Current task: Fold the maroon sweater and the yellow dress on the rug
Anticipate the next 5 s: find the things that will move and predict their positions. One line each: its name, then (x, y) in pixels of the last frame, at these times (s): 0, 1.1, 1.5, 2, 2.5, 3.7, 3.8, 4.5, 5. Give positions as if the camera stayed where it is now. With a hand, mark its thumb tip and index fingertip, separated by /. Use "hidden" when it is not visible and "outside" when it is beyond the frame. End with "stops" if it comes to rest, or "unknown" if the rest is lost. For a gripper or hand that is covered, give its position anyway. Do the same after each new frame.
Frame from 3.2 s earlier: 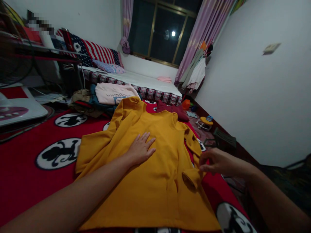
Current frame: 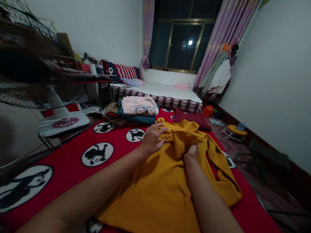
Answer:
yellow long-sleeved dress: (170, 168) (171, 161) (171, 163) (172, 166) (170, 170) (181, 169) (182, 166) (179, 164) (178, 161)
left hand: (166, 141)/(168, 131) (157, 147)/(160, 137) (156, 146)/(160, 137) (157, 144)/(160, 138) (141, 152)/(144, 141) (177, 231)/(169, 225) (181, 200)/(176, 200) (170, 148)/(166, 138) (171, 148)/(166, 138)

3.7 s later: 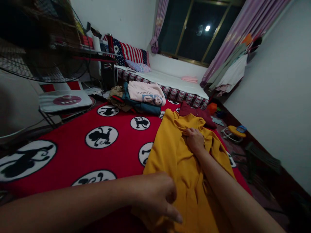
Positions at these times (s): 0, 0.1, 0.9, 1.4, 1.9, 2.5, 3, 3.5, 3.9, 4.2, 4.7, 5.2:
yellow long-sleeved dress: (184, 162) (183, 158) (181, 156) (180, 153) (180, 155) (179, 153) (177, 153) (179, 165) stops
left hand: (181, 220)/(172, 212) (186, 192)/(181, 191) (175, 140)/(171, 130) (175, 140)/(171, 130) (175, 141)/(172, 130) (176, 140)/(173, 130) (163, 130)/(165, 120) (163, 128)/(165, 120) (164, 132)/(168, 125) (171, 141)/(172, 133) (171, 141)/(173, 136) (176, 147)/(175, 135)
right hand: (187, 134)/(184, 132) (186, 134)/(184, 131) (188, 133)/(188, 131) (177, 122)/(178, 125) (184, 116)/(184, 120) (178, 117)/(176, 117) (168, 120)/(168, 118) (176, 144)/(168, 143) (178, 143)/(171, 135) (181, 143)/(174, 135) (180, 144)/(172, 142) (186, 140)/(181, 140)

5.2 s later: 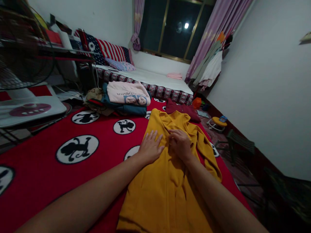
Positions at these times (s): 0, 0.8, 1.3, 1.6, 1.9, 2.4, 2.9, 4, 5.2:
yellow long-sleeved dress: (168, 163) (168, 156) (168, 158) (166, 158) (169, 159) (171, 158) (170, 157) (169, 159) (167, 153)
left hand: (164, 146)/(162, 135) (165, 146)/(162, 134) (150, 130)/(150, 122) (152, 133)/(155, 127) (163, 132)/(163, 124) (164, 134)/(163, 128) (158, 124)/(159, 121) (150, 120)/(152, 121) (161, 130)/(163, 127)
right hand: (172, 138)/(167, 139) (155, 123)/(154, 118) (154, 133)/(153, 126) (160, 182)/(152, 171) (190, 138)/(191, 133) (190, 140)/(187, 137) (202, 118)/(200, 112) (188, 133)/(184, 133) unknown

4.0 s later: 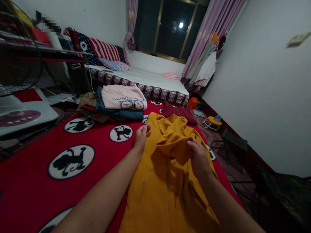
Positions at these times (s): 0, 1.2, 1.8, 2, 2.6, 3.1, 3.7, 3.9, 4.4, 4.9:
yellow long-sleeved dress: (168, 167) (165, 159) (164, 159) (164, 161) (168, 168) (168, 166) (167, 167) (166, 170) (169, 167) (168, 171)
left hand: (147, 126)/(149, 126) (158, 136)/(160, 133) (155, 131)/(156, 133) (153, 132)/(153, 127) (155, 135)/(160, 131) (158, 137)/(159, 129) (159, 137)/(158, 129) (159, 137)/(158, 129) (160, 149)/(161, 139) (134, 196)/(158, 195)

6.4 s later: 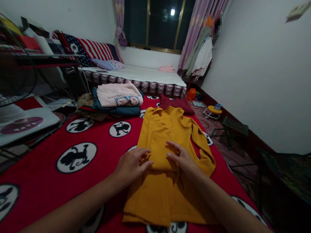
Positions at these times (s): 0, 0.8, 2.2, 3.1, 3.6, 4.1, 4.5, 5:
yellow long-sleeved dress: (164, 157) (163, 155) (166, 143) (167, 152) (168, 155) (165, 154) stops
left hand: (151, 161)/(151, 153) (152, 156)/(157, 152) unknown
right hand: (167, 155)/(165, 142) (166, 156)/(163, 145) (154, 173)/(151, 153) (154, 170)/(152, 153) (201, 153)/(207, 148) unknown

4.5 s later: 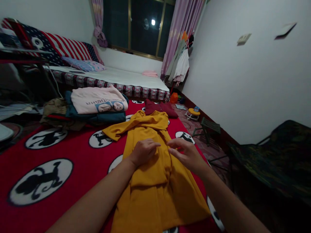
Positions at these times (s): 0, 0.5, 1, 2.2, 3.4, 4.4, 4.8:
yellow long-sleeved dress: (153, 162) (152, 160) (153, 159) (148, 160) (145, 156) (146, 148) (144, 145)
left hand: (155, 148)/(160, 146) (161, 152)/(165, 152) (161, 156)/(164, 158) (128, 85)/(126, 87) (152, 133)/(154, 130) (140, 120)/(138, 122) (128, 121)/(124, 129)
right hand: (169, 150)/(167, 147) (190, 173)/(188, 170) (191, 160)/(191, 163) (173, 175)/(171, 159) (161, 168)/(156, 167) (161, 116)/(162, 116) (159, 115)/(156, 108)

